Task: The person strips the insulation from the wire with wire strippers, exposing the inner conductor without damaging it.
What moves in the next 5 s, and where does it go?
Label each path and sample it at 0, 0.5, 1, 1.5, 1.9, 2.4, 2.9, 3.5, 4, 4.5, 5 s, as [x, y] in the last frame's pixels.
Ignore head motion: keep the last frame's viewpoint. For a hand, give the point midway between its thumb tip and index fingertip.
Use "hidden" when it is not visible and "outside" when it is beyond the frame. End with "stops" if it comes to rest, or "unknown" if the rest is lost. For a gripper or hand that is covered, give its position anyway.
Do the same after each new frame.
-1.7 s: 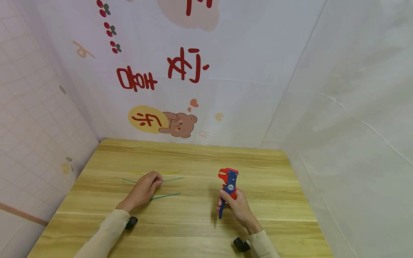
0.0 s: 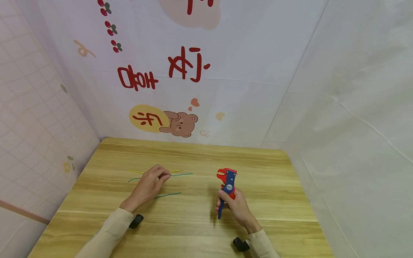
red and blue wire stripper: [228, 189] [227, 189] [224, 190] [222, 190] [220, 191] stops
long curved green wire: [160, 176] [163, 176] [167, 176] [171, 175] [175, 175] [178, 175] stops
left hand: [169, 178] [172, 179] [175, 179] [180, 180] [183, 180] [185, 180] stops
right hand: [218, 193] [218, 194] [216, 195] [213, 196] [211, 197] stops

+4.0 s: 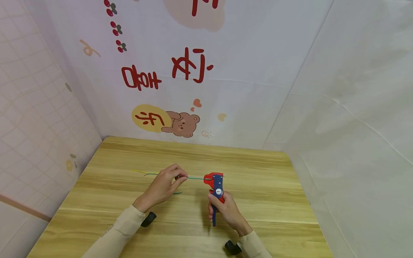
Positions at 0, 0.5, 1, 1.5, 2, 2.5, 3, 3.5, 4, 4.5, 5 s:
long curved green wire: [179, 177] [179, 177] [179, 177] [178, 178] [178, 179] [178, 179] [176, 177] [171, 177] [168, 176] [166, 175] [165, 175]
left hand: [186, 182] [187, 182] [186, 182] [185, 183] [185, 184] [185, 183] [183, 182] [178, 181] [176, 180] [174, 180] [172, 178]
right hand: [208, 201] [209, 199] [209, 199] [208, 198] [211, 200] [212, 200] [215, 199] stops

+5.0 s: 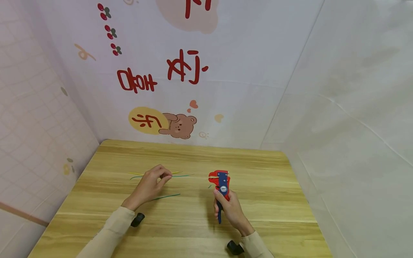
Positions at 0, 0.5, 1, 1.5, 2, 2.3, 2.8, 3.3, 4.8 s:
long curved green wire: [163, 176] [160, 177] [157, 177] [156, 176] [155, 176] [154, 176] [152, 180] [152, 182] [152, 184]
left hand: [170, 180] [168, 180] [165, 180] [164, 179] [163, 178] [163, 179] [162, 182] [162, 184] [163, 194]

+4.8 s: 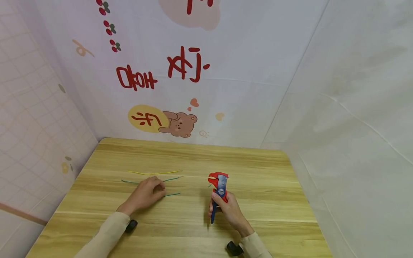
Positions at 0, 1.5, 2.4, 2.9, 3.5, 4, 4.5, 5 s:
shorter green wire: [160, 196] [159, 196] [165, 189] [165, 185] [170, 179] [177, 178] [181, 179] [184, 179]
left hand: [163, 193] [160, 199] [166, 191] [167, 188] [172, 181] [177, 181] [182, 182] [185, 182]

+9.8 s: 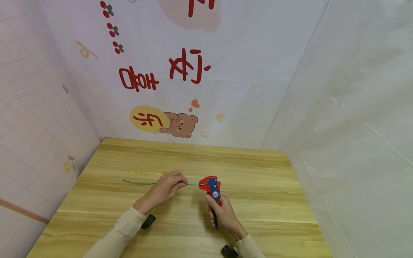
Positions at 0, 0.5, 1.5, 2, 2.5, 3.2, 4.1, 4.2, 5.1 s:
red and blue wire stripper: [215, 196] [215, 196] [219, 196] [220, 196] [220, 195] [220, 194] [226, 193] [227, 193] [234, 191]
shorter green wire: [187, 184] [186, 184] [179, 186] [174, 188] [173, 188] [171, 188] [170, 189] [169, 189] [166, 187]
left hand: [186, 188] [185, 187] [178, 190] [175, 192] [174, 191] [172, 191] [169, 192] stops
right hand: [207, 202] [207, 202] [211, 203] [211, 204] [212, 201] [212, 200] [217, 197] [218, 197] [225, 195]

